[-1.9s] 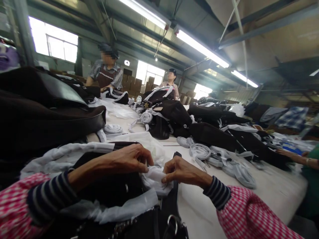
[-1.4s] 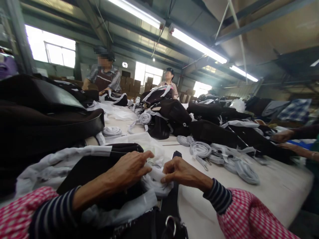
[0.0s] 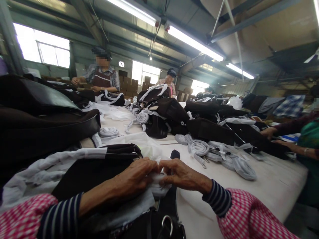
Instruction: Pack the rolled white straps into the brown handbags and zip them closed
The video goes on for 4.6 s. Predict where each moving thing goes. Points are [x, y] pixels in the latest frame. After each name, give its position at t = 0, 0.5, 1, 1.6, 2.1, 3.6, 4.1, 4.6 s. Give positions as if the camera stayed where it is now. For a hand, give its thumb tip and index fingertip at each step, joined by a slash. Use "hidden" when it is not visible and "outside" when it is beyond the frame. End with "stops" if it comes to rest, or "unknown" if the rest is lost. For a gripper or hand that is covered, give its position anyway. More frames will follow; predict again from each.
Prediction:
left hand: [149, 178]/[156, 175] [144, 179]/[159, 179] [146, 177]/[153, 164] [153, 193]/[158, 186] [150, 190]/[149, 196] [148, 186]/[154, 188] [148, 182]/[148, 186] [144, 187]/[151, 183]
right hand: [159, 185]/[160, 177] [160, 184]/[160, 178] [159, 186]/[154, 170] [158, 184]/[153, 174] [157, 183]/[154, 176] [158, 182]/[154, 178] [157, 184]/[148, 178] [160, 188]/[152, 181]

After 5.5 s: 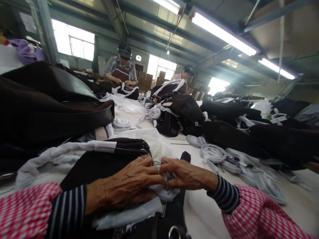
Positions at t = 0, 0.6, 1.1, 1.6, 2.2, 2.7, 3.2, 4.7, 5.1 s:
rolled white strap: [165, 185] [167, 186] [169, 189] [169, 190] [168, 187] [168, 190] [168, 189] [160, 184] [159, 182]
left hand: [153, 193]/[160, 188] [155, 188]/[160, 189] [160, 189]/[165, 186] [162, 189]/[166, 189] [160, 187]/[165, 185] [159, 187]/[161, 187] unknown
right hand: [167, 189]/[161, 182] [165, 184]/[166, 177] [162, 185]/[168, 179] [165, 185]/[165, 180] [164, 186]/[167, 176] [165, 183]/[166, 182] [165, 180]/[167, 181] [157, 186]/[155, 181] [157, 184]/[156, 180]

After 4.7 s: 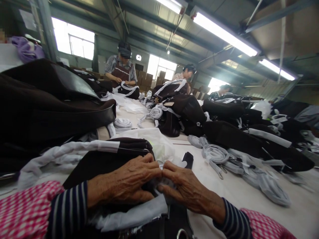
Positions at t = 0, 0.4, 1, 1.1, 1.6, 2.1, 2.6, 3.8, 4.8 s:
rolled white strap: [163, 185] [163, 183] [159, 181] [158, 180] [166, 180] [166, 180] [166, 180] [171, 167] [167, 171]
left hand: [151, 197]/[162, 183] [155, 188]/[156, 182] [154, 175]/[155, 174] [150, 178]/[155, 174] [147, 182]/[151, 183] [150, 172]/[145, 177] [148, 174]/[148, 177] [168, 174]/[168, 169] [159, 172]/[159, 166]
right hand: [161, 188]/[158, 182] [160, 185]/[159, 181] [158, 191]/[157, 190] [158, 191]/[157, 190] [158, 143]/[158, 128] [158, 142]/[160, 126] [173, 169]/[171, 160] [174, 163]/[168, 159] [164, 170]/[165, 164]

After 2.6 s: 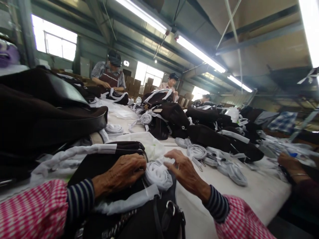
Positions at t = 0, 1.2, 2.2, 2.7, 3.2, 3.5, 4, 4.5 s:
rolled white strap: [159, 175] [162, 163] [159, 168] [159, 169] [159, 169] [160, 169] [162, 169] [161, 171]
left hand: [142, 171]/[143, 174] [159, 168]/[159, 165] [152, 169]/[152, 164] [154, 170]/[152, 165] [155, 172]/[156, 166] [157, 174]/[155, 164] [160, 172]/[159, 164] [159, 177]/[161, 169]
right hand: [163, 164]/[162, 158] [164, 158]/[159, 156] [156, 166]/[156, 162] [157, 168]/[157, 161] [159, 169]/[156, 161] [159, 168]/[156, 162] [163, 161]/[159, 160] [158, 170]/[156, 162]

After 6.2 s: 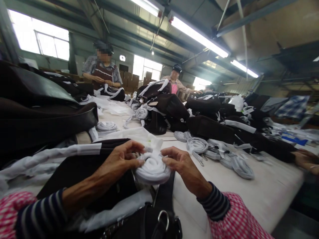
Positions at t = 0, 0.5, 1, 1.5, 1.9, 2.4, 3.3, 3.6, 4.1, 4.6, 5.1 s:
rolled white strap: [153, 167] [155, 177] [154, 178] stops
left hand: [147, 163]/[146, 153] [146, 166]/[150, 165] [150, 169]/[150, 158] [143, 170]/[145, 161] [144, 169]/[146, 161] unknown
right hand: [162, 159]/[160, 154] [166, 171]/[168, 174] [159, 168]/[156, 168] [153, 173]/[153, 170] [151, 176]/[152, 170] [156, 180]/[154, 172] [155, 181]/[154, 172] [154, 183]/[154, 173] [154, 184]/[153, 177] [155, 183]/[152, 178] [156, 181]/[152, 175]

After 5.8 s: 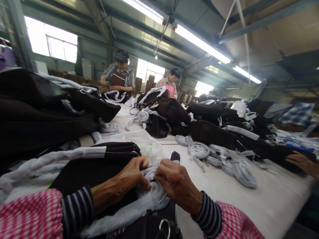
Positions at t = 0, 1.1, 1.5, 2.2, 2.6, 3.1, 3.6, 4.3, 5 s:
rolled white strap: [154, 188] [158, 186] [158, 187] [159, 186] [161, 186] [160, 188] [160, 187] [159, 188] [158, 183]
left hand: [150, 187]/[141, 167] [150, 188]/[144, 170] [148, 186]/[144, 171] [148, 185]/[150, 168] [149, 187]/[151, 174] [147, 188]/[151, 176] [152, 188]/[152, 168] [156, 189]/[151, 169] [154, 182]/[149, 163]
right hand: [156, 175]/[157, 181] [153, 182]/[151, 175] [153, 183]/[153, 178] [156, 182]/[156, 178] [157, 183]/[157, 180] [157, 185]/[154, 179] [163, 181]/[162, 180] [160, 185]/[158, 176] [160, 188]/[158, 172]

